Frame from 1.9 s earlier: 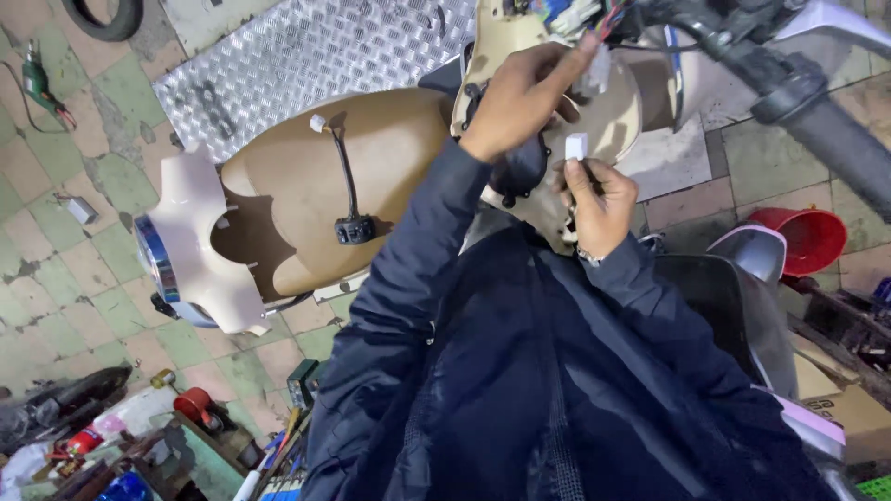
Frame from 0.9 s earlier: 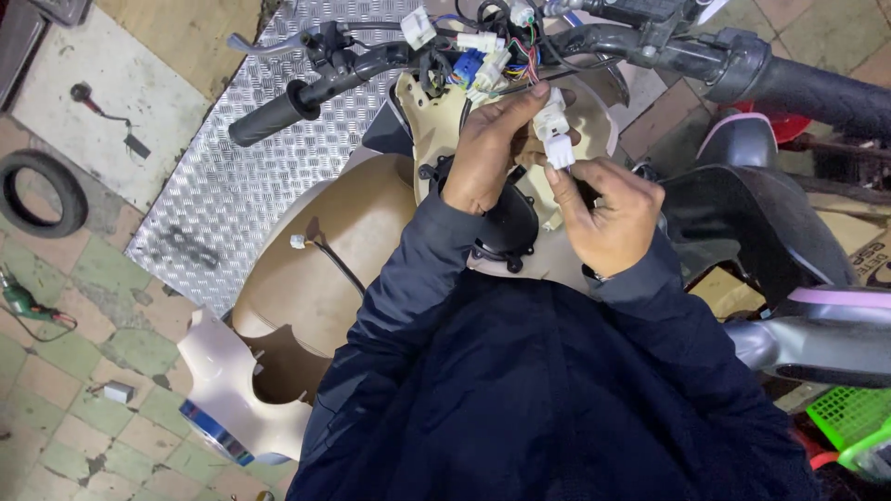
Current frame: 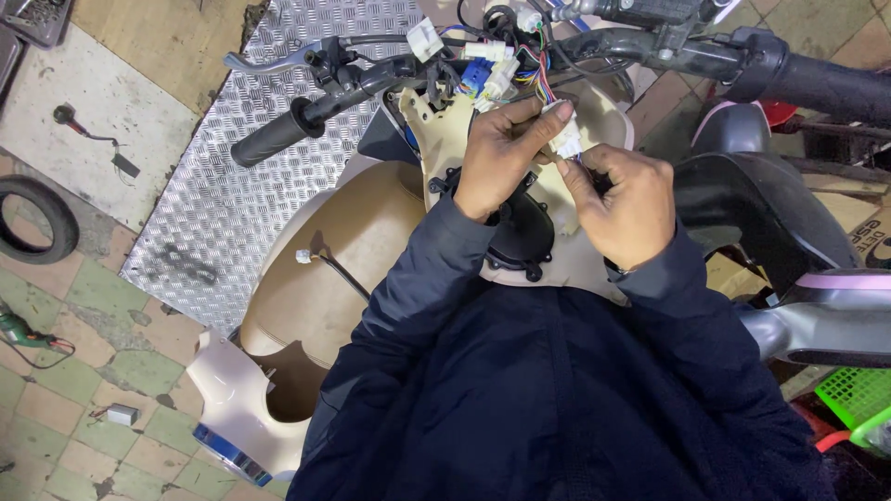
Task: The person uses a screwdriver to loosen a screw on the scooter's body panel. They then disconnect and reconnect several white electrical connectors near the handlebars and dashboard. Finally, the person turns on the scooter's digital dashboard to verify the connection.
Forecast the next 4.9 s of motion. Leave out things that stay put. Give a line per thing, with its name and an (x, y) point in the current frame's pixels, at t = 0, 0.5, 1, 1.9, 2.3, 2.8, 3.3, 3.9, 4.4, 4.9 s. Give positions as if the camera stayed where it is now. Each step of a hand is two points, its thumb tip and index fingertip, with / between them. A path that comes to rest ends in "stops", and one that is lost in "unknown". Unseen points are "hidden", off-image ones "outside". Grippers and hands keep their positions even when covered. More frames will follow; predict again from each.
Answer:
white plug on black cable: (567, 145) (567, 141) (569, 136) (589, 147) (589, 147) hidden hidden hidden hidden hidden
white socket connector with multicolored wires: (560, 127) (560, 125) (561, 120) (578, 130) (578, 130) hidden hidden hidden hidden hidden
cream handlebar cover with digital dashboard: (523, 202) (523, 202) (523, 202) (516, 186) (543, 216) (545, 103) (488, 18) (489, 24) (489, 24) (497, 24)
left hand: (567, 111)/(556, 117) (567, 111)/(563, 116) (563, 107)/(558, 136) (497, 218)/(466, 200) (517, 266)/(479, 239) (529, 196)/(459, 153) (489, 106)/(370, 106) (449, 158)/(388, 144) (434, 177)/(398, 161) (503, 150)/(437, 93)
right hand: (563, 159)/(577, 171) (577, 154)/(575, 168) (577, 145)/(567, 167) (563, 233)/(573, 199) (589, 266)/(602, 245) (677, 85)/(673, 80) outside (533, 109)/(540, 107) (537, 103)/(535, 100) (702, 163)/(779, 116)

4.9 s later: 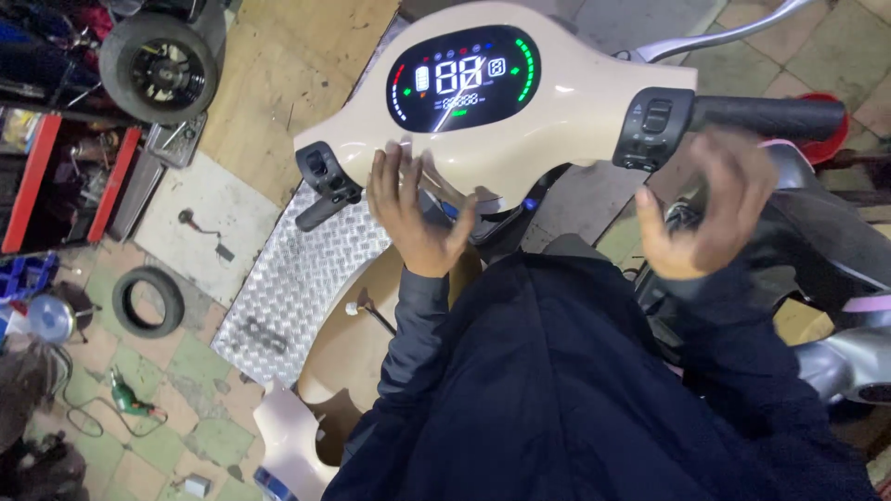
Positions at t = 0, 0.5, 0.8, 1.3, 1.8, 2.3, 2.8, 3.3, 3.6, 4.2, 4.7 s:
left hand: (474, 193)/(417, 157) (502, 182)/(424, 128) stops
right hand: (632, 186)/(681, 142) (610, 169)/(696, 67) (611, 166)/(691, 64) stops

